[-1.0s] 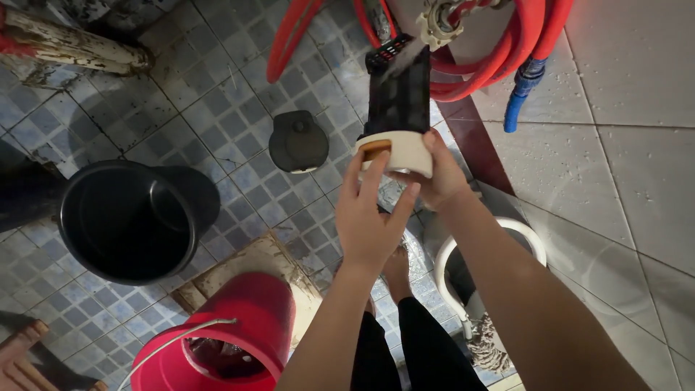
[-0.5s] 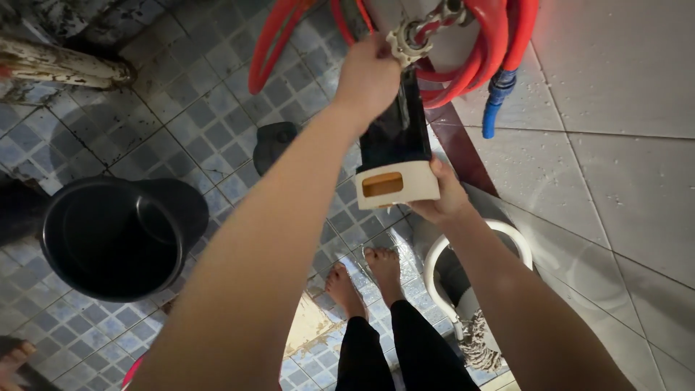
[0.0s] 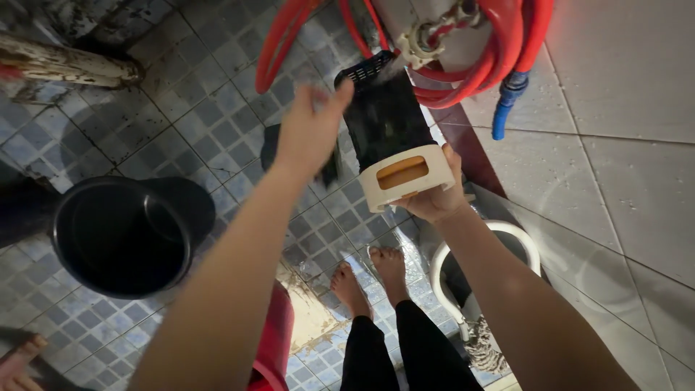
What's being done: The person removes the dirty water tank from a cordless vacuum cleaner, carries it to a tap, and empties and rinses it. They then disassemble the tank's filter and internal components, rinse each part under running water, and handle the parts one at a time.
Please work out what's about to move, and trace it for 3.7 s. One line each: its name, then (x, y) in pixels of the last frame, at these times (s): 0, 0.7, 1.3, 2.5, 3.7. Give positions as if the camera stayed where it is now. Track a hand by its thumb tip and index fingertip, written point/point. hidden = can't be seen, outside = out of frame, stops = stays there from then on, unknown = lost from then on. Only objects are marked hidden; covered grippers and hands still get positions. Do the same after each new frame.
black water tank with cream base: (393, 136) (398, 143) (403, 135) (413, 131) (383, 90)
small black filter piece: (329, 168) (357, 212) (382, 251) hidden (334, 188)
left hand: (347, 92)/(328, 104) (433, 200)/(369, 167) (414, 210)/(374, 162) (391, 34)/(410, 42) (340, 192)/(308, 173)
right hand: (453, 143)/(397, 150) (459, 162)/(413, 159) (439, 137)/(407, 137) (397, 141)/(412, 123) (375, 108)/(399, 72)

